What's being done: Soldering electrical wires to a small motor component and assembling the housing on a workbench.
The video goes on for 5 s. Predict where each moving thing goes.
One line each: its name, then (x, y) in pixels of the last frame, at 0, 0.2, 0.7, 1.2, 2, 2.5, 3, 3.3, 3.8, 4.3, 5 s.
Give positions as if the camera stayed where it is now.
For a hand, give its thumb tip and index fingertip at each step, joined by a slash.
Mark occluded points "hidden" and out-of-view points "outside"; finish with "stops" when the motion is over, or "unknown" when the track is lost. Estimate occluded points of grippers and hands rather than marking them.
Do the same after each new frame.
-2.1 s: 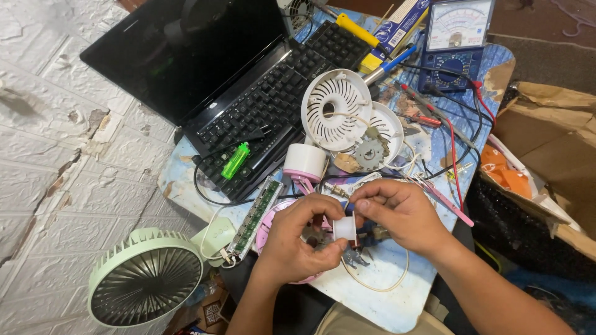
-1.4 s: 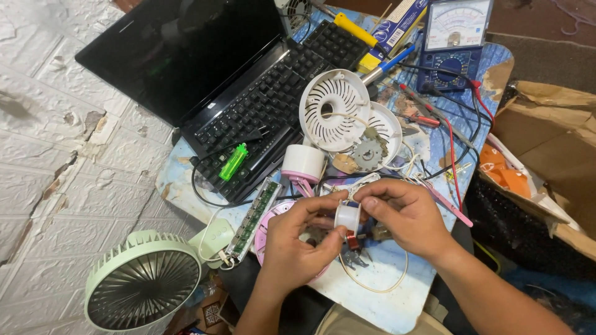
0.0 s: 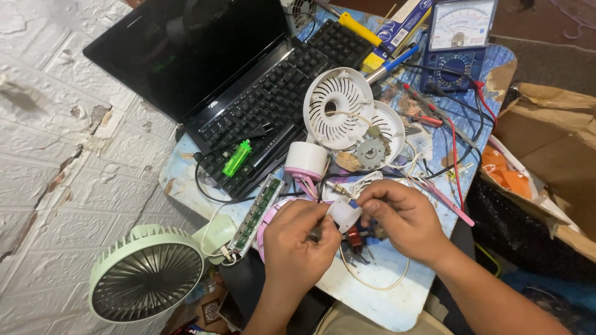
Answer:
small white plastic spool: (345, 215) (345, 222) (332, 206) (353, 188) (349, 197) (348, 194) (349, 196) (351, 197) (351, 200) (352, 199) (357, 203)
left hand: (325, 219)/(328, 209) (325, 224)/(332, 218) (317, 210)/(322, 201) (338, 197)/(337, 189) (339, 213)/(336, 204) (340, 212)/(340, 199) (343, 209)/(348, 207) (350, 212)/(352, 203) (352, 209)/(347, 208) (351, 211)/(349, 209) (349, 216)/(347, 213)
right hand: (368, 204)/(359, 204) (368, 204)/(360, 207) (356, 212)/(349, 206) (375, 204)/(368, 176) (354, 210)/(343, 184) (355, 207)/(346, 177) (355, 212)/(343, 182) (360, 214)/(346, 184) (359, 218)/(347, 187) (367, 212)/(355, 172) (359, 214)/(347, 188)

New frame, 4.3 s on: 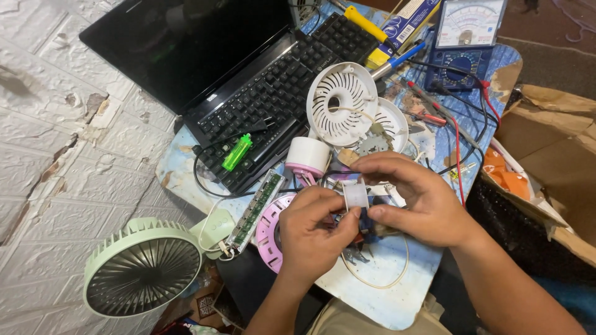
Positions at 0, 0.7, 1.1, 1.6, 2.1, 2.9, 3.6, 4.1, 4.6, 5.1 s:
small white plastic spool: (356, 195) (361, 199) (359, 197) (360, 192) (357, 189) (339, 186) (330, 207) (331, 218) (346, 222) (357, 217)
left hand: (354, 208)/(352, 205) (353, 213)/(350, 210) (351, 210)/(351, 205) (358, 211)/(357, 198) (356, 202)/(352, 202) (339, 198)/(337, 197) (332, 220)/(333, 222) (333, 233)/(333, 228) (346, 234)/(336, 242) (352, 228)/(347, 224)
right hand: (370, 209)/(360, 168) (362, 211)/(350, 184) (358, 208)/(350, 185) (358, 203)/(349, 179) (359, 206)/(350, 175) (355, 237)/(363, 228) (366, 228)/(366, 223) (361, 254)/(357, 212) (374, 233)/(364, 195) (362, 239)/(357, 193)

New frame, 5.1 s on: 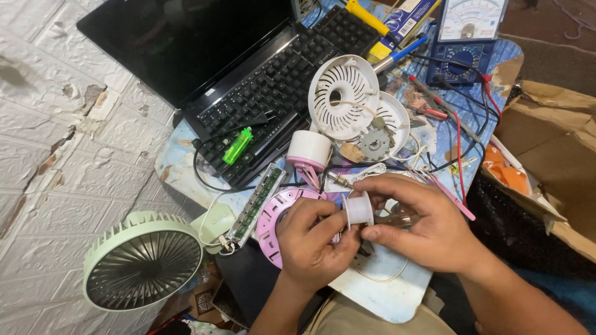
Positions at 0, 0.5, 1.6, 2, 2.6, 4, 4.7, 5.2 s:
left hand: (354, 221)/(349, 217) (351, 219)/(350, 216) (358, 232)/(351, 233) (357, 229)/(357, 225) (357, 225)/(353, 231) (361, 216)/(362, 217) (360, 222)/(363, 215) (353, 217)/(355, 214)
right hand: (364, 233)/(358, 187) (361, 231)/(355, 188) (374, 229)/(366, 192) (372, 239)/(363, 208) (374, 238)/(365, 206) (372, 225)/(366, 189) (373, 219)/(361, 188) (377, 218)/(363, 194)

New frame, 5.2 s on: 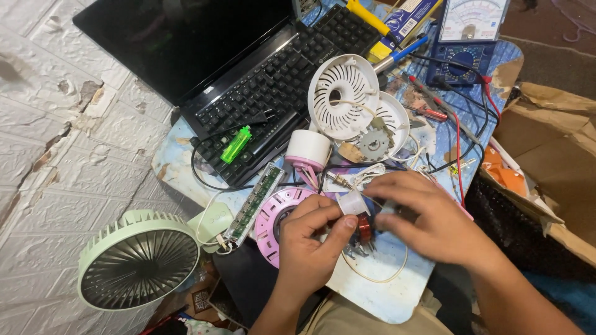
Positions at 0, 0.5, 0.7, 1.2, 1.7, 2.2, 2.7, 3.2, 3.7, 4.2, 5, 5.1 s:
small white plastic spool: (352, 204) (357, 208) (362, 214) (370, 216) (370, 213) (373, 213) (371, 212) (372, 215) (369, 218) (365, 213) (351, 211) (351, 210)
left hand: (353, 218)/(354, 215) (357, 222)/(360, 217) (361, 231)/(365, 218) (367, 237)/(367, 225) (371, 235)/(366, 228) (370, 234)/(366, 229) (367, 228)/(365, 226) (370, 230)/(368, 228) (370, 233)/(365, 237) (360, 227)/(361, 229) (345, 223)/(346, 228) (347, 222)/(346, 227)
right hand: (376, 219)/(362, 194) (384, 181)/(382, 172) (404, 169)/(394, 162) (380, 232)/(367, 197) (382, 229)/(373, 192) (382, 229)/(372, 195) (380, 233)/(370, 194) (382, 236)/(372, 196) (383, 232)/(369, 199) (375, 252)/(380, 238) (380, 223)/(379, 215) (382, 230)/(381, 221)

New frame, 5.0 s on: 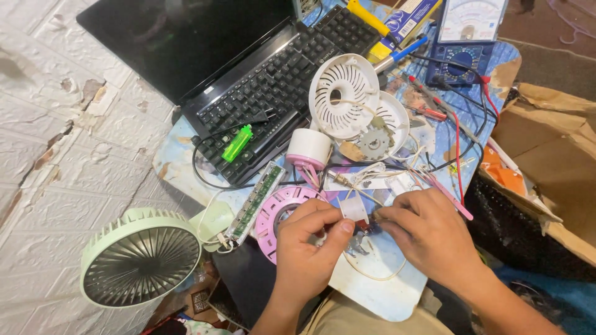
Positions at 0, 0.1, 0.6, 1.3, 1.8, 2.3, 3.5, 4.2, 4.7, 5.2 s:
small white plastic spool: (353, 208) (353, 208) (357, 209) (359, 208) (368, 216) (366, 212) (369, 196) (367, 201) (366, 201) (368, 196)
left hand: (348, 221)/(349, 225) (349, 220)/(348, 224) (350, 222)/(353, 223) (353, 221)/(353, 226) (364, 233)/(368, 224) (363, 238)/(365, 228) (368, 219)/(367, 215) (362, 213)/(361, 220) (365, 217)/(364, 217) (364, 216)/(364, 213)
right hand: (382, 221)/(380, 213) (383, 228)/(382, 219) (367, 239)/(379, 235) (377, 247)/(386, 244) (408, 218)/(405, 212) (380, 228)/(366, 196) (384, 211)/(371, 179) (377, 220)/(369, 187) (377, 224)/(367, 186) (380, 214)/(368, 176)

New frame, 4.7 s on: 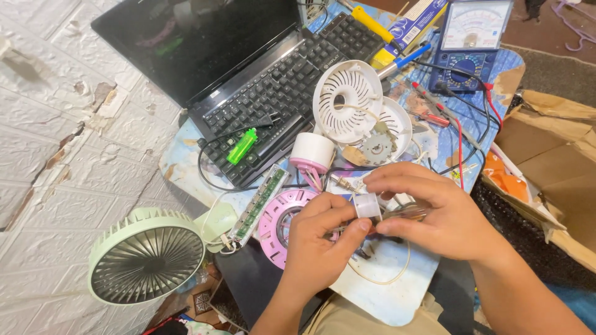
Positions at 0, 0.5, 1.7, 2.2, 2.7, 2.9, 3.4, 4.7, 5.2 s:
small white plastic spool: (367, 206) (369, 201) (369, 199) (373, 195) (373, 196) (372, 200) (365, 202) (372, 202) (372, 205)
right hand: (377, 228)/(368, 190) (381, 219)/(369, 181) (379, 218)/(368, 186) (382, 220)/(374, 174) (384, 208)/(373, 180) (383, 213)/(372, 185) (378, 219)/(367, 185) (381, 222)/(370, 182) (386, 223)/(370, 176)

